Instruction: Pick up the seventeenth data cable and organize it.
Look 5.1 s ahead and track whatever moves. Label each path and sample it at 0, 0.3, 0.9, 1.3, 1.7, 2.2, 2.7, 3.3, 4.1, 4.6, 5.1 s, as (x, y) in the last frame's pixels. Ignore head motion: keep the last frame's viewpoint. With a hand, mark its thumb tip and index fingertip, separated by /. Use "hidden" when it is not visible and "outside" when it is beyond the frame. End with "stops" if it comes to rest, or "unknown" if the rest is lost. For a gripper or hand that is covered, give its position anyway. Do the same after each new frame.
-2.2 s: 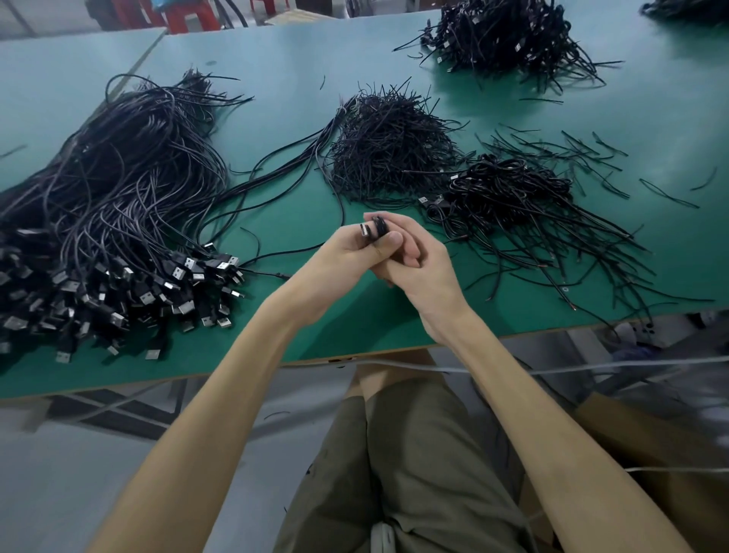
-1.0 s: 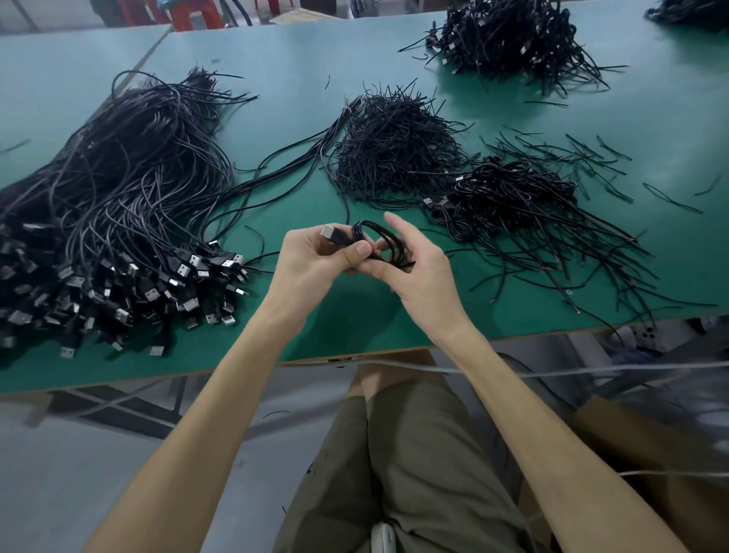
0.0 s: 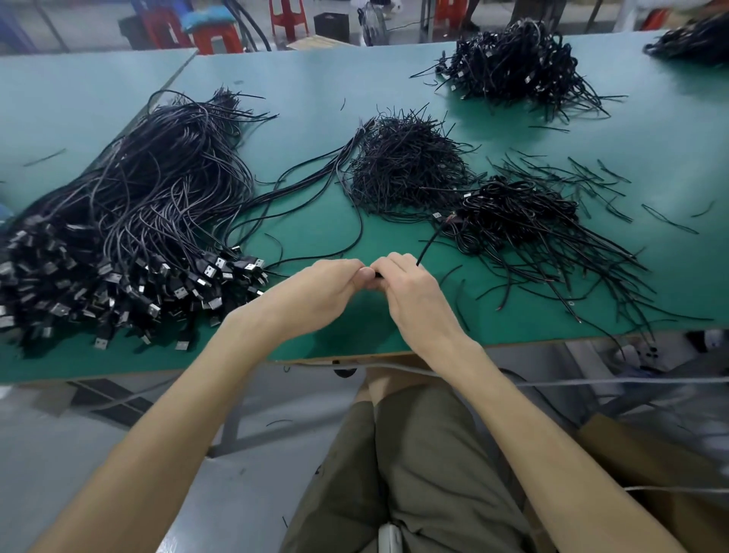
black USB data cable: (375, 274) (376, 260) (374, 228) (393, 236) (386, 232) (387, 231) (386, 235) (392, 250) (379, 245) (373, 242) (371, 246)
black twist tie: (448, 274) (448, 274) (448, 274) (441, 280) (430, 250) (387, 234) (382, 246) (383, 256) (377, 253) stops
left hand: (367, 268)/(357, 293) (370, 255)/(346, 279) (364, 223)/(363, 254) (384, 234)/(381, 269) (376, 230)/(374, 262) (379, 231)/(377, 262) (373, 232)/(368, 263) (385, 245)/(368, 268) (368, 235)/(360, 265) (366, 233)/(360, 264) (361, 243)/(358, 267)
right hand: (382, 278)/(375, 281) (379, 270)/(372, 252) (468, 280)/(466, 269) (446, 268)/(454, 264) (457, 250)/(453, 254) (397, 241)/(407, 243) (381, 252)/(403, 236) (371, 266)/(380, 237) (376, 264)/(381, 252) (376, 262)/(380, 251) (372, 265)/(379, 258)

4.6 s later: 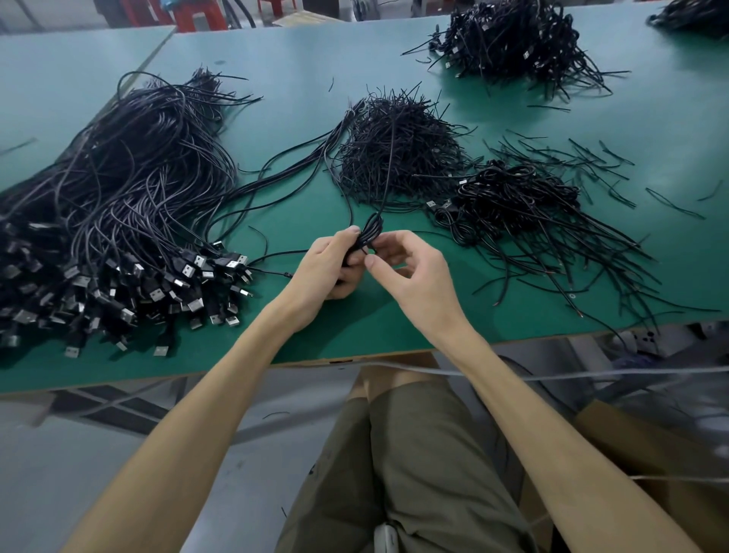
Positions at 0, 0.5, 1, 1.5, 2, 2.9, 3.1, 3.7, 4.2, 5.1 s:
black USB data cable: (364, 237) (362, 241) (362, 243) (369, 246) (369, 244) (376, 245) (377, 245) (368, 258) (383, 237) (379, 245)
black twist tie: (366, 250) (365, 251) (363, 253) (369, 257) (370, 255) (377, 255) (382, 252) (377, 256) (384, 243) (390, 251)
left hand: (356, 228)/(350, 261) (352, 238)/(349, 265) (350, 242)/(340, 263) (358, 241)/(343, 266) (357, 241)/(343, 264) (361, 233)/(352, 277) (362, 225)/(366, 248) (353, 268)/(400, 215) (380, 242)/(367, 244) (378, 256)/(378, 245)
right hand: (367, 259)/(372, 246) (364, 261)/(370, 254) (368, 259)/(373, 258) (372, 263)/(384, 270) (373, 262)/(383, 267) (380, 259)/(391, 267) (384, 261)/(395, 266) (385, 260)/(395, 265) (384, 261)/(390, 266) (387, 251)/(396, 263)

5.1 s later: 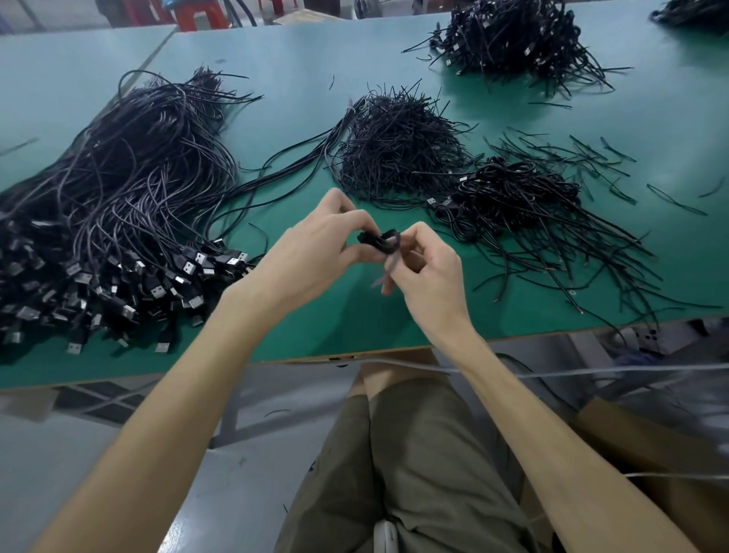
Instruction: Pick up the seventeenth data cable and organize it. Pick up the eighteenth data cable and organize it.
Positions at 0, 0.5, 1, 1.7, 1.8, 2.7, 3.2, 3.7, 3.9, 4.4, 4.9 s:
black USB data cable: (380, 242) (388, 236) (385, 240) (373, 250) (373, 251) (387, 238) (386, 237) (389, 232) (379, 227) (455, 175) (478, 169)
black USB data cable: (339, 186) (339, 186) (339, 186) (339, 186) (339, 186) (339, 186) (339, 186) (339, 186) (339, 186) (339, 186) (353, 207)
black twist tie: (391, 247) (391, 242) (386, 243) (381, 245) (381, 247) (385, 243) (384, 238) (383, 233) (377, 230) hidden hidden
left hand: (380, 253)/(379, 242) (374, 228)/(396, 190) (382, 245)/(395, 236) (356, 234)/(394, 226) (343, 247)/(389, 227) (377, 239)/(370, 245) (374, 227)/(384, 229) (370, 233)/(372, 240) (363, 226)/(365, 235) (320, 236)/(316, 224) (276, 251)/(268, 251)
right hand: (388, 248)/(397, 259) (395, 245)/(399, 258) (393, 250)/(400, 261) (391, 251)/(395, 262) (391, 253)/(395, 261) (387, 249)/(391, 256) (392, 246)/(397, 259) (390, 239)/(393, 240) (391, 234)/(395, 235) (460, 181)/(453, 185) (454, 208)/(445, 200)

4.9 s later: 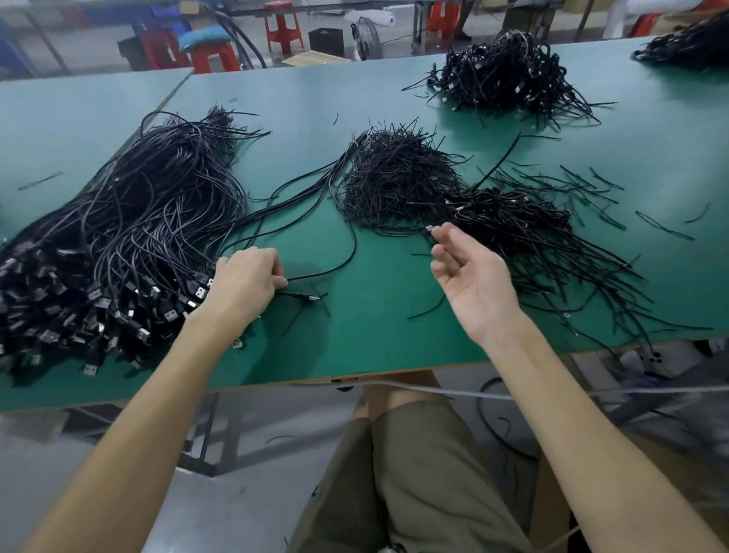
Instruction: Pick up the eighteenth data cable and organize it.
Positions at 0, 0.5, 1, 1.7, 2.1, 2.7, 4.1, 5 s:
black USB data cable: (354, 237) (373, 236) (370, 271) (341, 308) (368, 281) (354, 251) (339, 264) (351, 258)
left hand: (281, 275)/(274, 275) (364, 273)/(365, 271) (323, 215)/(340, 222) (324, 200)/(335, 238) (335, 231)/(336, 271) (363, 256)/(381, 240) (337, 224)/(377, 231) (351, 238)/(391, 243)
right hand: (449, 234)/(441, 228) (380, 271)/(370, 272) (381, 270)/(378, 298) (342, 310)/(349, 351) (387, 276)/(399, 313) (377, 247)/(377, 288) (351, 277)/(352, 307) (366, 266)/(366, 294)

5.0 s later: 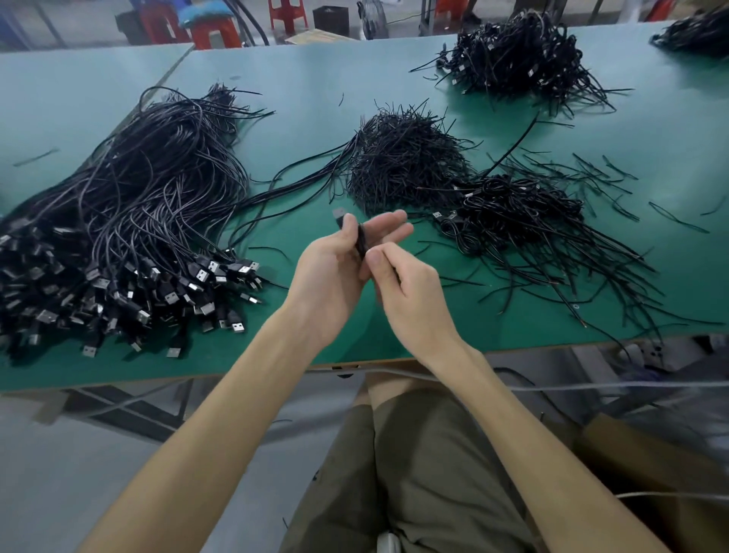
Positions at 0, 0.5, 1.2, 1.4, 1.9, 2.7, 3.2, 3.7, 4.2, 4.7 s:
black USB data cable: (360, 242) (360, 237) (374, 254) (379, 249) (378, 262) (383, 277) (374, 281) (378, 263) (378, 222) (373, 221)
black twist tie: hidden hidden hidden hidden hidden hidden hidden hidden (400, 263) (404, 236)
left hand: (358, 222)/(399, 229) (332, 204)/(337, 216) (368, 232)/(385, 244) (374, 252)/(386, 260) (367, 265)/(378, 272) (375, 259)/(363, 281) (368, 268)/(347, 294) (370, 257)/(356, 292) (374, 220)/(376, 247) (367, 223)/(373, 251)
right hand: (373, 251)/(372, 281) (374, 263)/(378, 296) (365, 266)/(377, 245) (378, 271)/(382, 236) (365, 283)/(372, 257) (387, 284)/(378, 272) (369, 289)/(374, 275) (376, 269)/(369, 244) (417, 254)/(423, 247) (428, 238)/(426, 240)

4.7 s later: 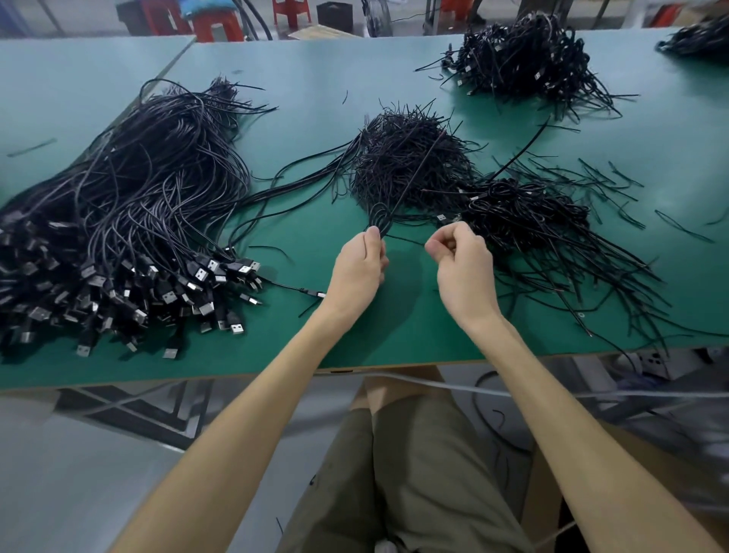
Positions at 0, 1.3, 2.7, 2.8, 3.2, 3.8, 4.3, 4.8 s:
black USB data cable: (378, 225) (380, 230) (399, 250) (398, 249) (390, 243) (377, 240) stops
black twist tie: (409, 241) (410, 232) (385, 246) stops
left hand: (372, 227)/(377, 256) (375, 230)/(380, 260) (392, 243)/(377, 278) (391, 240)/(376, 276) (382, 234)/(372, 270) (369, 228)/(364, 264) stops
right hand: (433, 244)/(431, 246) (420, 231)/(420, 237) (377, 248)/(377, 239) (378, 247)/(376, 244) (383, 248)/(385, 252) (387, 244)/(385, 247) (387, 253)/(386, 253) (387, 253)/(385, 251)

